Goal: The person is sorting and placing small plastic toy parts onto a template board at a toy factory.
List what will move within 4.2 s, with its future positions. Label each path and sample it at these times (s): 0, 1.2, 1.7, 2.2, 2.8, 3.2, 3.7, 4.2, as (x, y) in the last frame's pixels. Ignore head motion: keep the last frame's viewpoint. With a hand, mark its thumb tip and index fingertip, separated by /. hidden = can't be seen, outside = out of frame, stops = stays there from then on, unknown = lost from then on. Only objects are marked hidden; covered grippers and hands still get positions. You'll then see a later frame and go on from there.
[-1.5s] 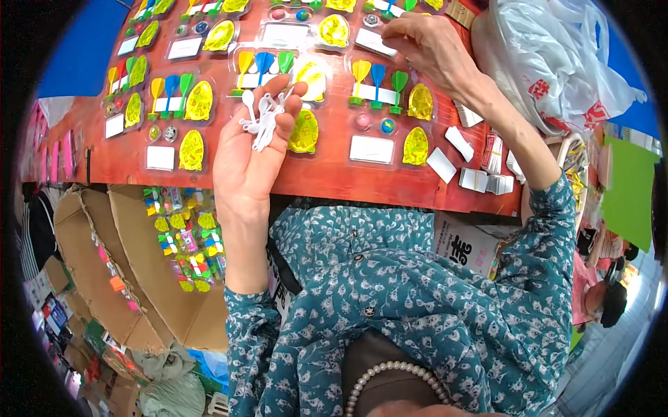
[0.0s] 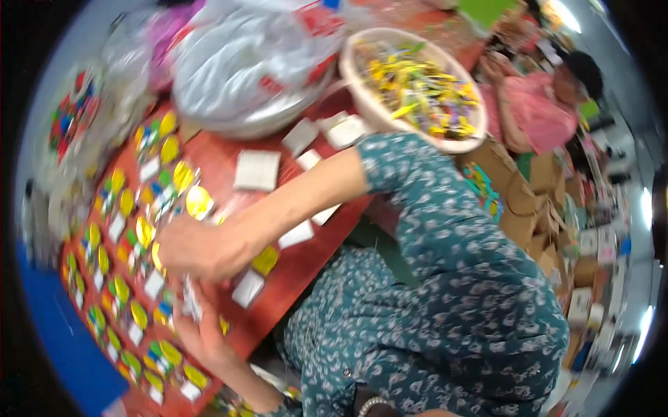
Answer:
bunch of small white plastic parts: (191, 299) (196, 323) (226, 385) (232, 378) (227, 409) outside outside (191, 409)
left hand: (180, 298)/(177, 277) (181, 325)/(172, 303) (211, 386)/(200, 370) (215, 381)/(207, 364) (211, 409)/(204, 399) outside/(187, 411) outside/(171, 411) (173, 410)/(167, 397)
right hand: (194, 271)/(189, 264) (182, 296)/(178, 291) (177, 317)/(176, 314) (185, 342)/(181, 338) (155, 351)/(155, 350) (140, 398)/(138, 397) (160, 413)/(158, 408) (167, 406)/(167, 401)

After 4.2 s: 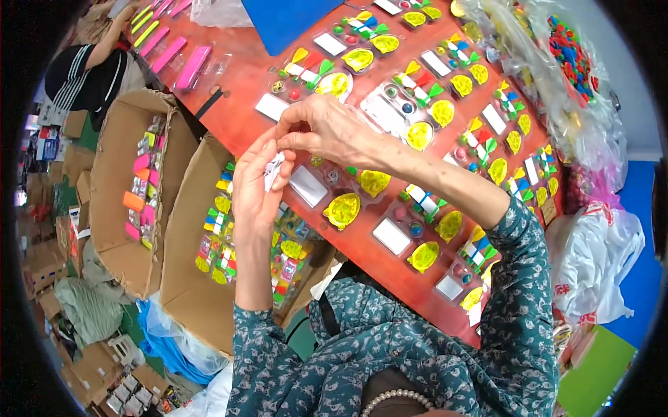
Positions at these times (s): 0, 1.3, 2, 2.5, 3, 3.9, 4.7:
bunch of small white plastic parts: (272, 170) (249, 165) (245, 166) (250, 165) (273, 122) (287, 129) (346, 135)
left hand: (269, 140)/(282, 128) (245, 138)/(263, 124) (241, 144)/(255, 129) (243, 140)/(262, 127) (262, 110)/(282, 95) (285, 107)/(302, 96) (355, 116)/(362, 100)
right hand: (284, 139)/(286, 135) (330, 25)/(327, 21) (313, 31)/(309, 27) (335, 31)/(335, 29) (302, 68)/(295, 65) outside (369, 112)/(364, 105)

